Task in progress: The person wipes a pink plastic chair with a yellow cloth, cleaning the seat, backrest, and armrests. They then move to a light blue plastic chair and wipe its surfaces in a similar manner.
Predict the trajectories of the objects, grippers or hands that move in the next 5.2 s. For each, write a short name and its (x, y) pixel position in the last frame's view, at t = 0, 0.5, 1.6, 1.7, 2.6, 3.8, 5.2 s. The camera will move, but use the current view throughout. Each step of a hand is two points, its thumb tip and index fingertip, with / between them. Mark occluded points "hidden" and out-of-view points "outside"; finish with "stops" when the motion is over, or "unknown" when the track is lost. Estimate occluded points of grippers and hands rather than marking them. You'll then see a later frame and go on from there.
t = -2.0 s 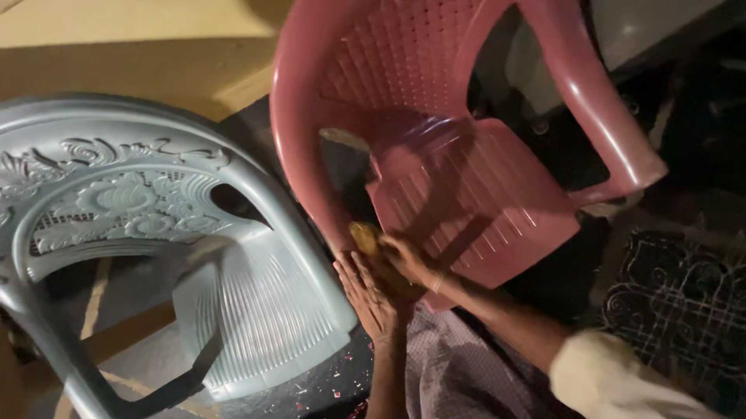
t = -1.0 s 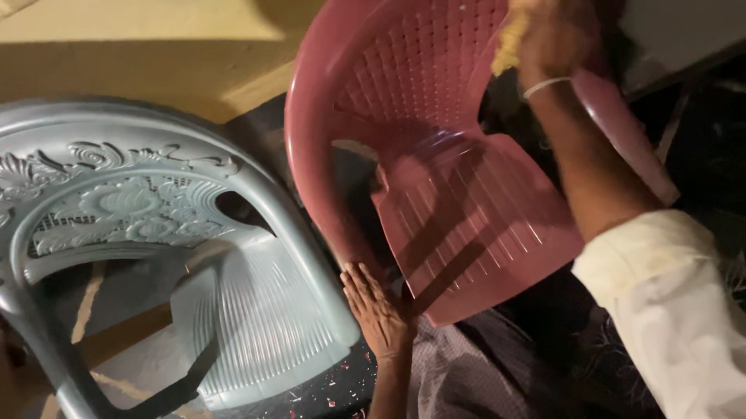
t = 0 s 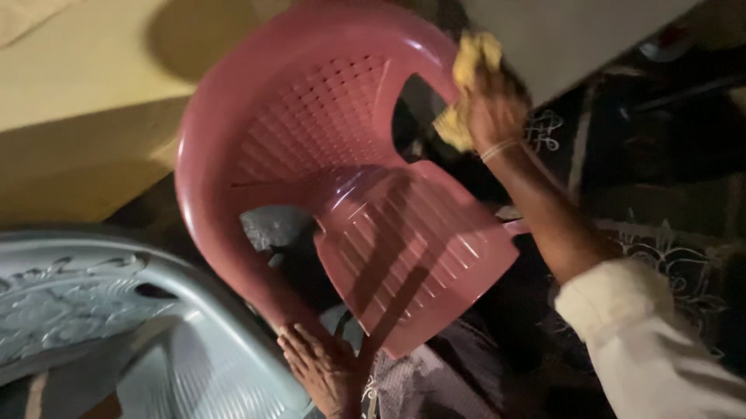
yellow cloth: (470, 84) (535, 195) (509, 163) (548, 190) (549, 205) (516, 156) (409, 233)
left hand: (341, 329)/(294, 319) (327, 228)/(278, 209) (272, 71)/(242, 32) (272, 71)/(242, 32) (264, 76)/(243, 35) (344, 326)/(284, 320) (338, 328)/(290, 323)
right hand: (470, 86)/(479, 63) (536, 206)/(546, 185) (509, 185)/(521, 151) (535, 204)/(551, 175) (540, 212)/(557, 187) (512, 167)/(519, 138) (405, 250)/(413, 236)

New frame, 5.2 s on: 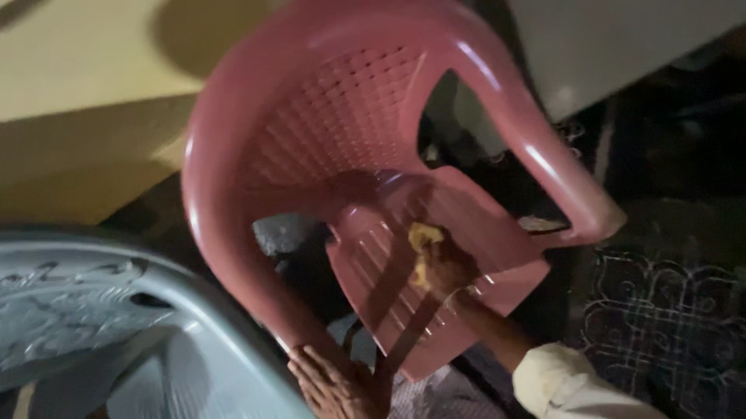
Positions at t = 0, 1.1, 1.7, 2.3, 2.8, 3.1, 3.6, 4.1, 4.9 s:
yellow cloth: (424, 247) (409, 209) (394, 245) (409, 205) (346, 248) (425, 177) (364, 263) (337, 248) (348, 235)
right hand: (420, 264)/(429, 250) (429, 204)/(432, 189) (402, 239)/(406, 230) (446, 195)/(448, 164) (353, 254)/(353, 219) (417, 197)/(431, 159) (370, 274)/(370, 245) (342, 260)/(341, 228) (344, 238)/(355, 204)

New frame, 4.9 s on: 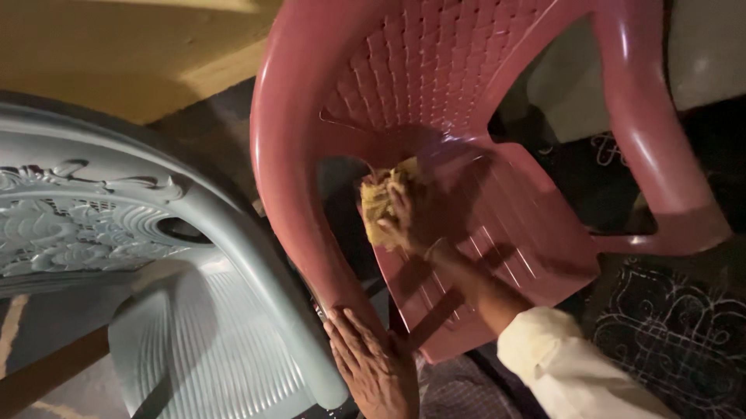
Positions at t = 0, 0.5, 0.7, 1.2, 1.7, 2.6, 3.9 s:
yellow cloth: (390, 203) (535, 235) (524, 262) (387, 269) (404, 245) (415, 283) (484, 331)
left hand: (388, 330)/(344, 309) (394, 336)/(345, 316) (392, 333)/(344, 318) (390, 337)/(346, 317) (393, 340)/(346, 315) (402, 339)/(342, 314) (468, 314)/(450, 278)
right hand: (386, 205)/(407, 171) (520, 253)/(545, 222) (509, 277)/(529, 245) (409, 310)/(409, 281) (418, 272)/(420, 247) (442, 281)/(450, 256) (494, 351)/(483, 333)

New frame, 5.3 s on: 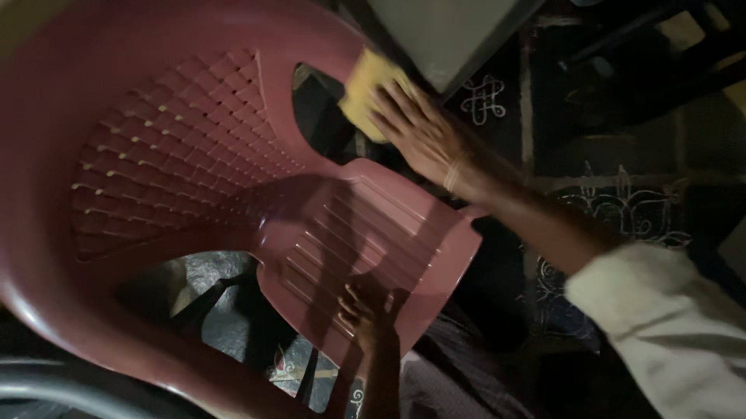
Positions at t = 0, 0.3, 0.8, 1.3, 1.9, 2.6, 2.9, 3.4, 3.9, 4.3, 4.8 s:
yellow cloth: (373, 93) (298, 53) (455, 156) (405, 116) (73, 342) (44, 116) (107, 368) (341, 51) (138, 350) (188, 134) (229, 197)
left hand: (389, 311)/(373, 279) (390, 296)/(363, 278) (390, 318)/(378, 281) (389, 312)/(378, 279) (393, 303)/(377, 276) (395, 297)/(377, 272) stops
right hand: (397, 132)/(370, 104) (326, 42)/(282, 19) (466, 187)/(457, 153) (421, 137)/(409, 104) (102, 309)/(29, 334) (119, 107)/(90, 58) (140, 374)/(71, 370) (344, 69)/(339, 23) (179, 354)/(135, 342) (229, 166)/(199, 133) (229, 225)/(217, 198)

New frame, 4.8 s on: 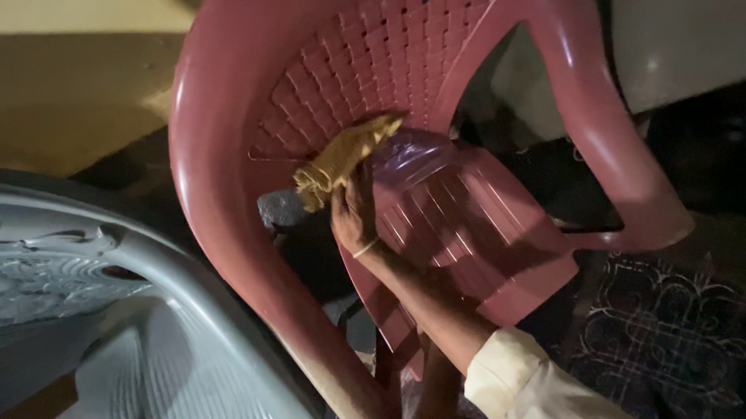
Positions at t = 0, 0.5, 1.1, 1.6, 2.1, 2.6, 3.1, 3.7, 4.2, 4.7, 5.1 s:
yellow cloth: (346, 158) (417, 110) (484, 61) (407, 166) (327, 95) (306, 182) (355, 253) (362, 246) (381, 298) (433, 315) (375, 217)
left hand: (449, 306)/(442, 278) (450, 305)/(443, 277) (449, 305)/(443, 277) (449, 305)/(443, 277) (449, 306)/(444, 278) (449, 306)/(444, 278) (449, 314)/(444, 286) (446, 338)/(443, 310) (441, 377)/(429, 352) (435, 356)/(422, 333) (420, 298)/(390, 287)
right hand: (334, 185)/(336, 155) (400, 138)/(404, 116) (500, 79)/(508, 66) (420, 169)/(422, 162) (322, 142)/(322, 124) (309, 196)/(307, 185) (368, 245)/(371, 226) (375, 265)/(366, 243) (413, 296)/(404, 282) (433, 321)/(425, 297) (393, 244)/(393, 213)

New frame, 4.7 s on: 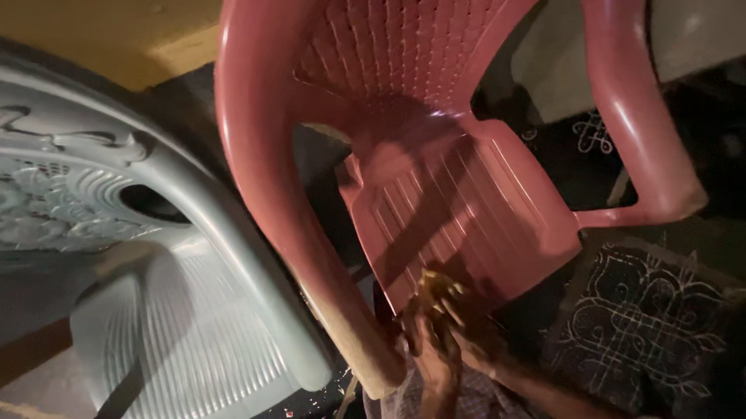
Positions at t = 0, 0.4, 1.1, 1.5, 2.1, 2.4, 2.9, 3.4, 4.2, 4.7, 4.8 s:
yellow cloth: (436, 287) (388, 182) (439, 218) (428, 179) (425, 157) (459, 201) (447, 166) (523, 234) (487, 131) (492, 274) (454, 291)
left hand: (437, 324)/(426, 300) (429, 265)/(400, 252) (434, 258)/(403, 247) (436, 261)/(404, 249) (436, 257)/(404, 250) (437, 258)/(406, 254) (438, 259)/(406, 250) (437, 259)/(406, 253) (435, 259)/(403, 251) (431, 259)/(401, 251) (427, 257)/(399, 251)
right hand: (435, 293)/(429, 269) (404, 212)/(407, 181) (449, 256)/(441, 221) (435, 211)/(436, 181) (425, 183)/(432, 153) (462, 234)/(467, 203) (449, 188)/(452, 156) (510, 249)/(520, 219) (488, 146)/(499, 116) (487, 293)/(501, 274) (453, 313)/(460, 295)

